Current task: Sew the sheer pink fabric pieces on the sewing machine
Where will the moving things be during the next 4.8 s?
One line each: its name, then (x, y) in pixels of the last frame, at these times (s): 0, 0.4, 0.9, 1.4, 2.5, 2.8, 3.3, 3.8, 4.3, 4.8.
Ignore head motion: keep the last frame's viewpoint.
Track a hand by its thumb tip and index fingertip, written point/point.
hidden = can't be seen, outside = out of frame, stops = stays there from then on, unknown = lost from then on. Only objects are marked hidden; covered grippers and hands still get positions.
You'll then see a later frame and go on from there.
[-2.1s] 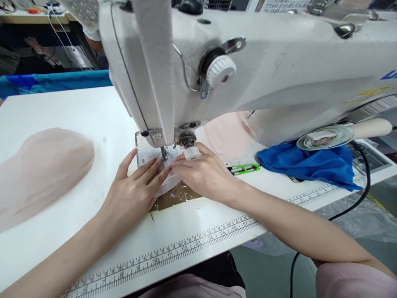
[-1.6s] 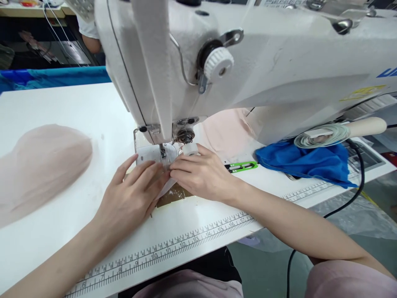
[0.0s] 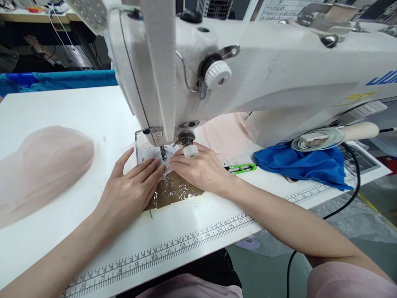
sheer pink fabric piece: (165, 161) (164, 157) (162, 157) (160, 156) (167, 181) (169, 182) (169, 182) (170, 182) (166, 173) (165, 175)
left hand: (157, 177)/(167, 167) (157, 174)/(166, 164) (155, 173)/(167, 163) (160, 178)/(157, 156) (154, 177)/(171, 168) (159, 182)/(167, 168) (160, 181)/(166, 170) (161, 181)/(167, 168) (158, 199)/(164, 189) (159, 189)/(167, 171)
right hand: (177, 161)/(174, 167) (178, 157)/(175, 166) (176, 156)/(175, 164) (180, 157)/(172, 162) (175, 165)/(177, 165) (168, 167)/(172, 158) (169, 166)/(171, 156) (170, 166)/(172, 158) (168, 194)/(179, 184) (176, 183)/(176, 190)

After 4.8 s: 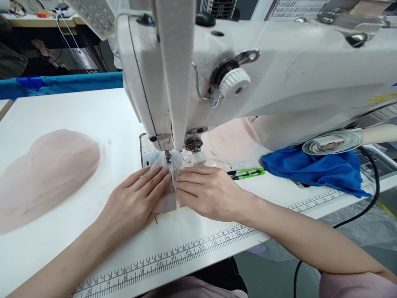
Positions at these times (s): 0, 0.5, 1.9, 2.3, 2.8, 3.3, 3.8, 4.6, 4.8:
sheer pink fabric piece: (171, 180) (171, 180) (171, 183) (172, 181) (172, 179) (172, 178) (171, 174) (169, 167) (169, 163)
left hand: (165, 195)/(173, 176) (161, 193)/(173, 176) (161, 192)/(176, 181) (160, 195)/(174, 180) (160, 193)/(174, 179) (161, 191)/(173, 176) (162, 191)/(175, 179) (163, 192)/(178, 179) (163, 187)/(174, 171)
right hand: (182, 188)/(182, 195) (182, 187)/(182, 195) (181, 188)/(181, 196) (184, 188)/(183, 197) (183, 187)/(184, 196) (184, 183)/(184, 190) (184, 178)/(180, 185) (182, 175)/(178, 177) (183, 170)/(179, 175)

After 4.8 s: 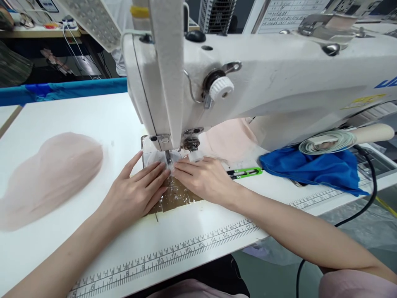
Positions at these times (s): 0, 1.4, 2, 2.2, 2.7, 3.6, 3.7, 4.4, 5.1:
sheer pink fabric piece: (169, 162) (158, 154) (154, 154) (132, 161) (133, 185) (161, 194) (162, 195) (160, 195) (159, 197)
left hand: (163, 186)/(173, 171) (161, 175)/(160, 156) (148, 173)/(155, 159) (147, 176)/(139, 170) (139, 182)/(130, 189) (162, 184)/(162, 185) (159, 184)/(162, 185) (164, 185)/(168, 186) (160, 184)/(164, 185)
right hand: (183, 170)/(179, 174) (185, 165)/(175, 164) (188, 162)/(177, 164) (190, 161)/(179, 163) (177, 172)/(171, 172) (172, 187)/(168, 177) (173, 186)/(169, 177) (173, 184)/(169, 184) (172, 185)/(167, 186)

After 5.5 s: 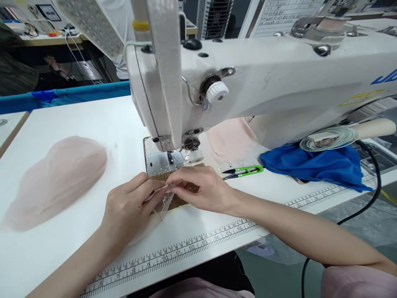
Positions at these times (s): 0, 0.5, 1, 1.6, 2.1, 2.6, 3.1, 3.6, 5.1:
sheer pink fabric piece: (161, 199) (167, 204) (168, 193) (175, 186) (175, 186) (176, 185) (174, 183) (172, 180) (173, 174)
left hand: (163, 186)/(161, 189) (169, 194)/(171, 190) (167, 183)/(164, 175) (170, 189)/(178, 179) (168, 183)/(180, 171) (167, 181)/(177, 170) (168, 180)/(177, 169) (170, 204)/(174, 191) (170, 192)/(178, 182)
right hand: (173, 186)/(167, 188) (177, 198)/(176, 197) (175, 176)/(173, 180) (180, 165)/(174, 167) (189, 171)/(180, 168) (189, 170)/(181, 167) (188, 169)/(180, 165) (187, 176)/(184, 182) (188, 175)/(188, 183)

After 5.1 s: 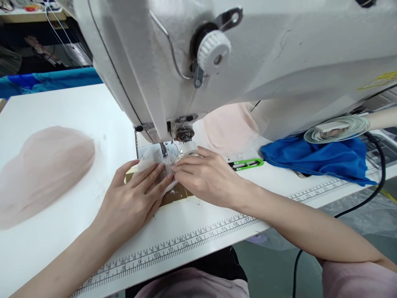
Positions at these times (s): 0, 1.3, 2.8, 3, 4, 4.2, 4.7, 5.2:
sheer pink fabric piece: (165, 168) (163, 159) (159, 175) (156, 178) (170, 170) stops
left hand: (161, 188)/(171, 177) (158, 178)/(169, 167) (161, 185)/(154, 168) (149, 175)/(154, 165) (150, 178)/(166, 165) stops
right hand: (181, 170)/(181, 178) (181, 161)/(170, 162) (182, 159)/(176, 166) (169, 173)/(163, 175) (174, 159)/(173, 153) (176, 158)/(171, 153) (175, 159)/(170, 154) (171, 171)/(170, 160)

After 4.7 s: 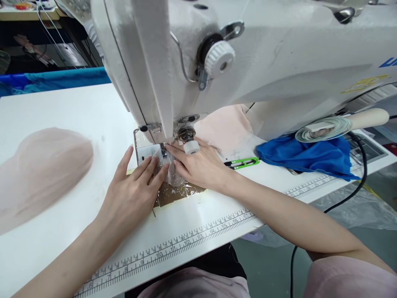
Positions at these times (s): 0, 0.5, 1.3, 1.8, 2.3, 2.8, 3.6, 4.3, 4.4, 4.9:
sheer pink fabric piece: (171, 169) (171, 167) (167, 162) (163, 158) (162, 160) (163, 159) (168, 161) stops
left hand: (153, 180)/(167, 165) (152, 178)/(165, 163) (153, 177)/(166, 163) (169, 170)/(165, 163) (168, 163)/(163, 159) (167, 161)/(165, 162) (158, 179)/(169, 167) stops
right hand: (176, 159)/(170, 154) (172, 171)/(171, 160) (171, 170)/(170, 175) (166, 158)/(167, 160) (166, 159)/(164, 157) (166, 156)/(167, 154) (179, 170)/(175, 178) (178, 168)/(174, 176) (179, 168)/(174, 176) (177, 162)/(178, 172)

